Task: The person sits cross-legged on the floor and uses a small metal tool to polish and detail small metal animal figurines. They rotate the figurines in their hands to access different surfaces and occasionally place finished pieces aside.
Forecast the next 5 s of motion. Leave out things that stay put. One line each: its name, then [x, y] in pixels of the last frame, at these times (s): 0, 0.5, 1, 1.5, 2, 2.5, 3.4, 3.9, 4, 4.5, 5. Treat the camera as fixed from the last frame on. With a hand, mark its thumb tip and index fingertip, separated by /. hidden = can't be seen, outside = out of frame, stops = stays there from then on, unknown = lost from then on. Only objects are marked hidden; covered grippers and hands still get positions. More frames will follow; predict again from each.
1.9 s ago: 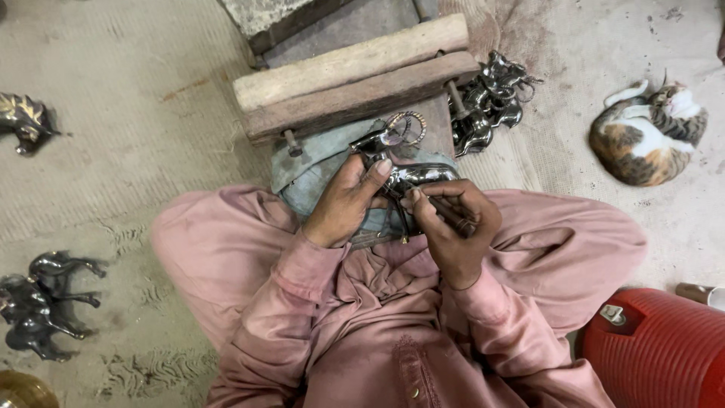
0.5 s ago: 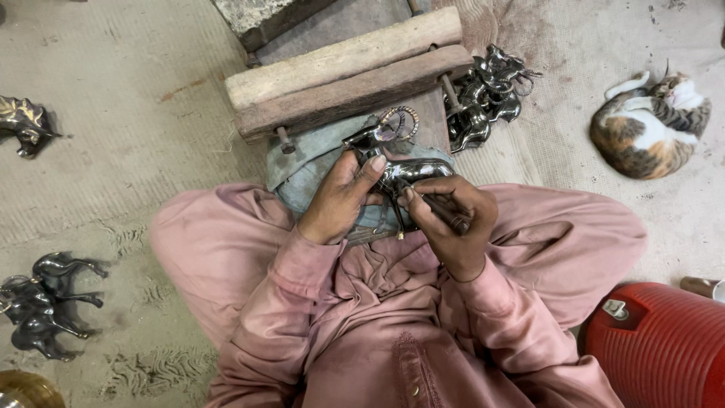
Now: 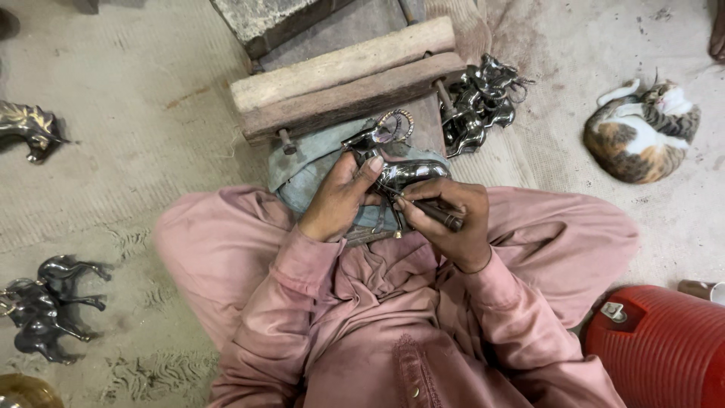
dark metal ram figurine with curled horns: [395, 175] [395, 176] [396, 178] [402, 176] [424, 177] [381, 175] [383, 169] [384, 171] [383, 167] [378, 161] [378, 162]
small metal scraping tool with dark handle: [434, 211] [450, 188] [449, 190] [486, 198] [524, 172] [467, 193] [447, 197] [442, 193] [444, 194] [431, 172] [429, 169]
left hand: [376, 161]/[391, 155] [378, 159]/[390, 152] [379, 161]/[395, 154] [378, 159]/[390, 156] [407, 184]/[410, 154] [341, 203]/[351, 141] [372, 185]/[360, 159] [372, 185]/[361, 162] [372, 178]/[360, 155] stops
right hand: [404, 204]/[409, 195] [420, 186]/[422, 181] [421, 197]/[422, 188] [451, 184]/[454, 180] [520, 172]/[527, 170] [451, 187]/[458, 181] [419, 176]/[425, 179] [415, 188]/[418, 185] [413, 184]/[418, 182] [403, 163]/[408, 160] [403, 175]/[405, 170]

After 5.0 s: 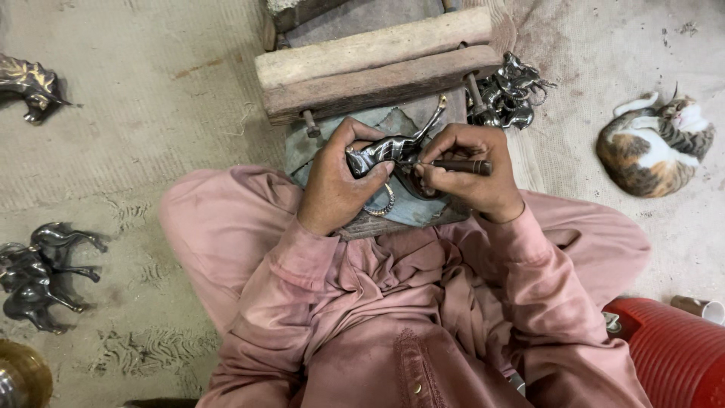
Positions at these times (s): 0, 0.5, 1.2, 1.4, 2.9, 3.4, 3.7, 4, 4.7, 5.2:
dark metal ram figurine with curled horns: [402, 153] [402, 155] [399, 153] [401, 155] [400, 156] [493, 163] [543, 100] [518, 77] [503, 95] [503, 95]
small metal scraping tool with dark handle: [455, 165] [457, 174] [462, 177] [456, 196] [468, 175] [559, 195] [586, 105] [547, 127] [491, 170] [467, 211]
dark metal ram figurine with curled horns: [28, 290] [28, 290] [28, 290] [28, 290] [28, 290] [28, 290] [28, 290] [28, 290] [28, 290] [20, 272]
left hand: [392, 167]/[382, 141] [391, 167]/[380, 142] [391, 165]/[378, 142] [388, 167]/[377, 144] [369, 139]/[376, 134] [356, 148]/[377, 131] [367, 156]/[383, 140] [377, 150]/[388, 139] [304, 176]/[311, 168] [50, 270]/outside
right hand: [427, 170]/[429, 164] [428, 159]/[437, 159] [429, 167]/[434, 164] [427, 176]/[436, 174] [417, 192]/[448, 156] [491, 185]/[549, 166] [538, 116]/[574, 94] [484, 102]/[515, 78] [467, 171]/[478, 155] [454, 218]/[460, 210]

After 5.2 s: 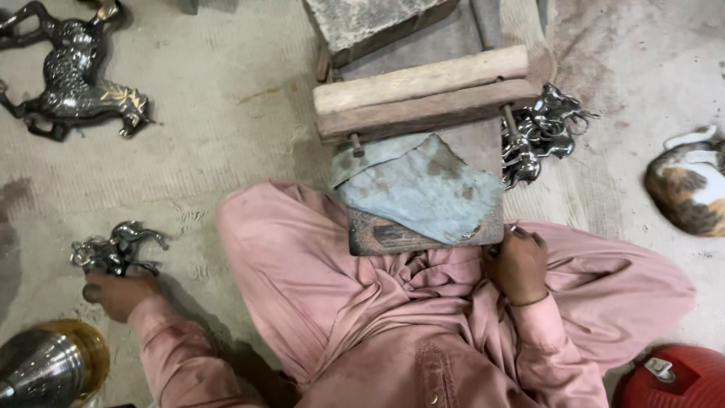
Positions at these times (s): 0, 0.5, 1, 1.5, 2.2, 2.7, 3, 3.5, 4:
small metal scraping tool with dark handle: [504, 238] [507, 234] [509, 238] [506, 236] [555, 248] [452, 235] [525, 246] [498, 255] [511, 246]
dark metal ram figurine with curled horns: [104, 263] [83, 245] [419, 215] [436, 234] [425, 216] [416, 219] [424, 217] [440, 221] [447, 223]
left hand: [128, 263]/[82, 273] [83, 253]/[60, 252] [426, 253]/[424, 226] [449, 258]/[456, 223] [434, 196]/[421, 198] [433, 247]/[425, 195] [436, 248]/[424, 195] [424, 229]/[426, 207] [444, 205]/[440, 159]
right hand: [491, 244]/[497, 237] [489, 242]/[498, 233] [496, 238]/[499, 227] [494, 233]/[500, 215] [536, 229]/[542, 219] [431, 241]/[427, 227] [508, 231]/[503, 218] [471, 238]/[471, 228] [484, 232]/[486, 218]

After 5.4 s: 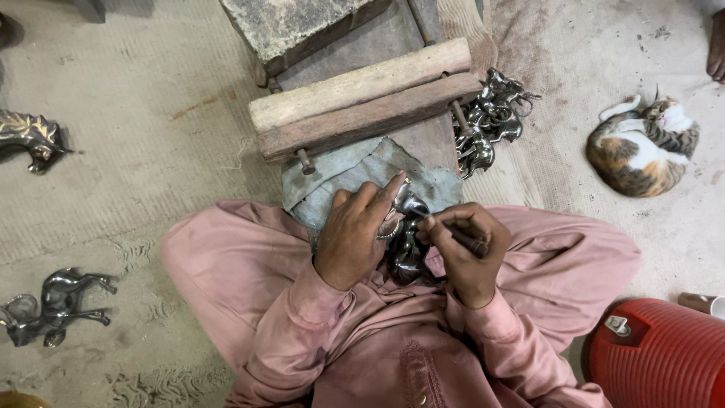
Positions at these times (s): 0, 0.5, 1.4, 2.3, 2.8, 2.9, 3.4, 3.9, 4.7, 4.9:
small metal scraping tool with dark handle: [460, 235] [457, 237] [464, 237] [463, 275] [463, 212] [457, 208] [450, 200] [456, 222] [458, 247] [458, 247]
left hand: [380, 224]/[400, 173] [379, 220]/[401, 173] [387, 219]/[403, 174] [397, 207]/[388, 185] stops
right hand: [432, 220]/[435, 220] [427, 226]/[431, 223] [438, 220]/[442, 219] [435, 261]/[441, 256] [438, 214]/[438, 202] [431, 210]/[434, 200] [428, 206]/[432, 195] [430, 219]/[433, 208] [436, 247]/[439, 234] [434, 249]/[437, 236]

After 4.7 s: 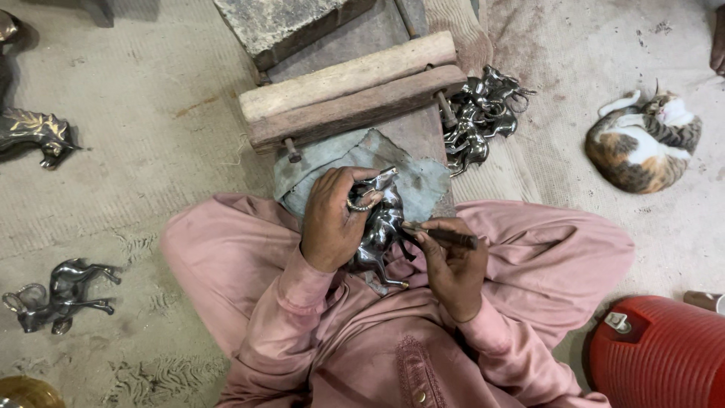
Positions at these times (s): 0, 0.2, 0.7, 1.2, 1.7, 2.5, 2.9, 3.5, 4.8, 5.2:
small metal scraping tool with dark handle: [444, 236] [443, 235] [445, 221] [435, 207] [436, 217] [439, 230] [440, 239] [483, 225] [454, 216] [452, 207]
dark metal ram figurine with curled horns: [382, 228] [383, 228] [383, 229] [379, 225] [381, 225] [381, 229] [382, 230] [386, 223] [394, 200] [391, 201]
left hand: [380, 193]/[374, 177] [380, 193]/[374, 176] [379, 193]/[373, 175] [380, 191]/[374, 175] [378, 192]/[376, 175] [380, 193]/[375, 177] [382, 193]/[375, 177] [375, 189]/[369, 162] [369, 206]/[372, 166] [367, 205]/[372, 168]
right hand: [422, 235]/[425, 223] [420, 237]/[423, 225] [419, 224]/[417, 214] [411, 208]/[414, 196] [411, 211]/[419, 204] [417, 229]/[419, 218] [419, 236]/[421, 227] [461, 224]/[454, 224] [430, 200]/[444, 204] [425, 202]/[434, 202]

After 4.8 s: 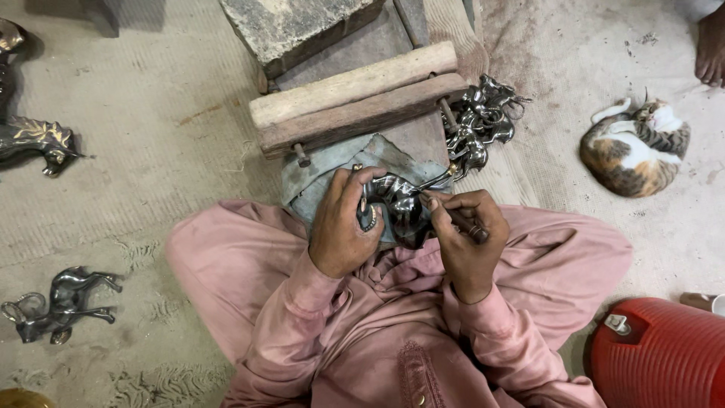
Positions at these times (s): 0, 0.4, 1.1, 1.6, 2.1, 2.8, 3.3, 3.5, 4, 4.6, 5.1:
small metal scraping tool with dark handle: [459, 219] [457, 210] [464, 212] [463, 222] [466, 212] [470, 221] [451, 223] [455, 214] [459, 198] [461, 215] [461, 225]
right hand: [435, 204]/[448, 207] [431, 206]/[439, 206] [435, 216]/[446, 215] [441, 232]/[445, 230] [452, 235]/[446, 229] [450, 233]/[452, 235] [424, 210]/[434, 212] [428, 206]/[438, 204] [431, 204]/[440, 202] [435, 217]/[442, 216] [436, 230]/[442, 227]

